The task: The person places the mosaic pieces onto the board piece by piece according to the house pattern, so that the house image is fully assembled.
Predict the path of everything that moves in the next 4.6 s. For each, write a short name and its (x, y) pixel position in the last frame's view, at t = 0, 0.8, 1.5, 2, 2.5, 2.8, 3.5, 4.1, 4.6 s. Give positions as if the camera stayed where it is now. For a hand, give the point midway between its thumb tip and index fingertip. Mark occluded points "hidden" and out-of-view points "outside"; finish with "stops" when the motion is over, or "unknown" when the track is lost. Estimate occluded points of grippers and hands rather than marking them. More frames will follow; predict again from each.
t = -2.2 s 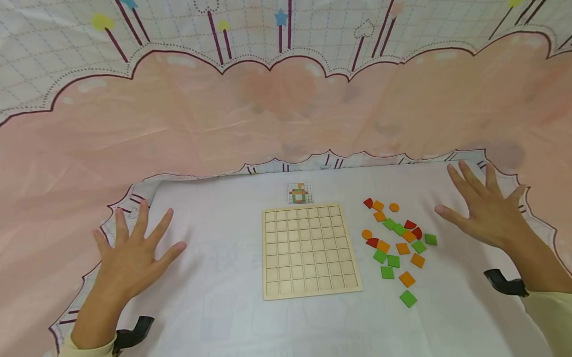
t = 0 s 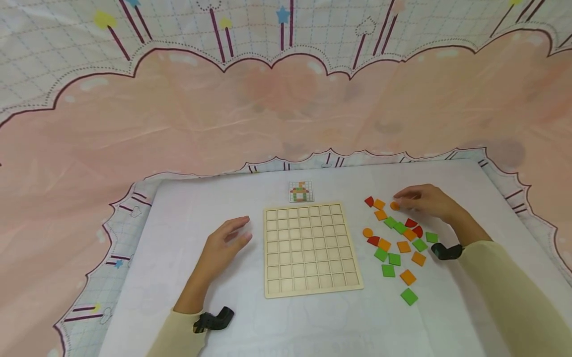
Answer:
orange round piece: (394, 206) (394, 206) (387, 201) (359, 198) (337, 199) (326, 200) (314, 204) (315, 208) (315, 211)
left hand: (244, 227) (262, 235) unknown
right hand: (388, 201) (386, 207) (378, 199) (352, 197) (331, 197) (320, 198) (309, 200) (309, 205) (308, 209)

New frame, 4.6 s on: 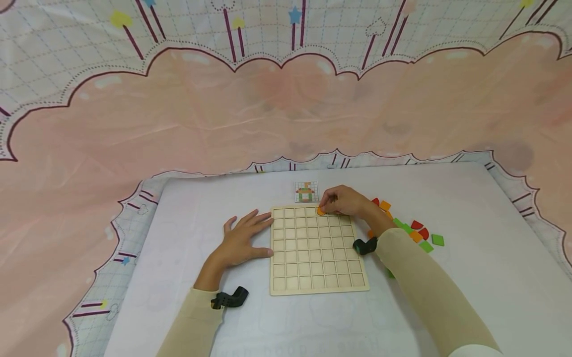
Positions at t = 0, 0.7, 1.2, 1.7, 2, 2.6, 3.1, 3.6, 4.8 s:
orange round piece: (371, 234) (371, 234) (371, 234) (371, 234) (373, 234) (373, 233) (369, 229) (351, 219) (316, 209)
right hand: (314, 210) (321, 197) (362, 194) (368, 224) (367, 232) (366, 233) (361, 227) (343, 218) (310, 206)

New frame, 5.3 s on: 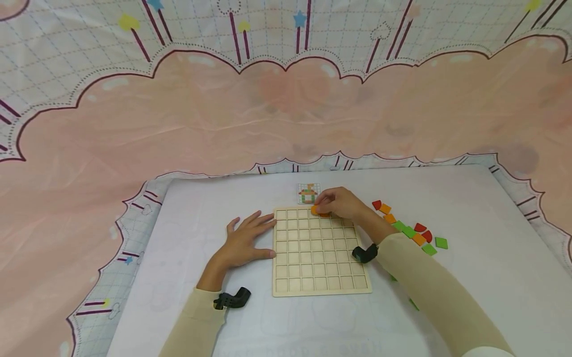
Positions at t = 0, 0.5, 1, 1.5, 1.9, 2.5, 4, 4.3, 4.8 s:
right hand: (309, 208) (307, 210) (306, 211) (307, 212) (307, 212) (309, 209) (377, 206) stops

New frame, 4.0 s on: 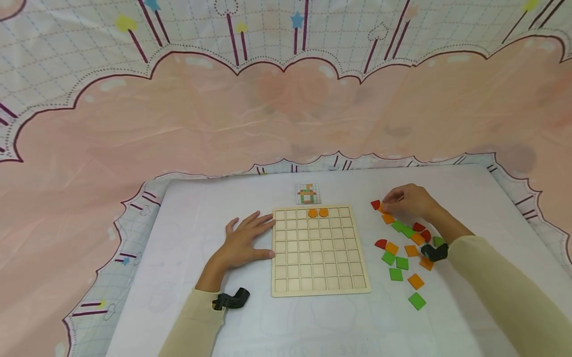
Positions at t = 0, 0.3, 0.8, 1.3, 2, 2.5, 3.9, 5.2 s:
orange square piece: (384, 209) (384, 208) (382, 208) (369, 207) (329, 212) (315, 218) (313, 224) (314, 223)
right hand: (376, 206) (376, 208) (374, 207) (363, 205) (324, 209) (311, 214) (307, 221) (351, 206)

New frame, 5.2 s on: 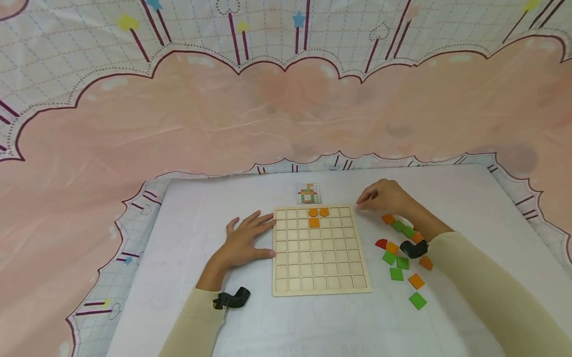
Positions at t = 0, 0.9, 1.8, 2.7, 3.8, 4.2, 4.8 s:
red quarter-circle piece: hidden (375, 203) (376, 203) (371, 206) (345, 221) (332, 227) (326, 233)
right hand: (351, 206) (368, 205) (368, 204) (364, 203) (337, 217) (325, 223) (318, 230)

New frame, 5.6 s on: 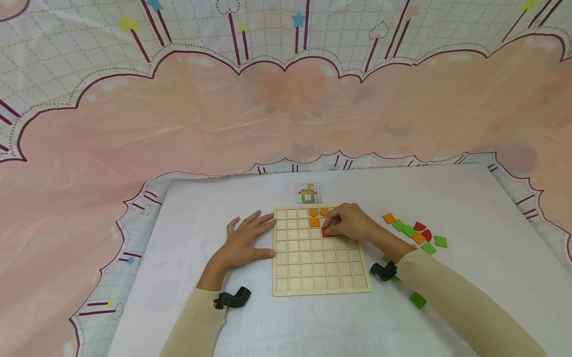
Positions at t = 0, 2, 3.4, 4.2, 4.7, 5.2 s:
green square piece: (399, 225) (399, 225) (390, 223) (375, 217) (354, 221) (342, 223)
right hand: (319, 231) (380, 216) (383, 224) (368, 215) (348, 219) (335, 222)

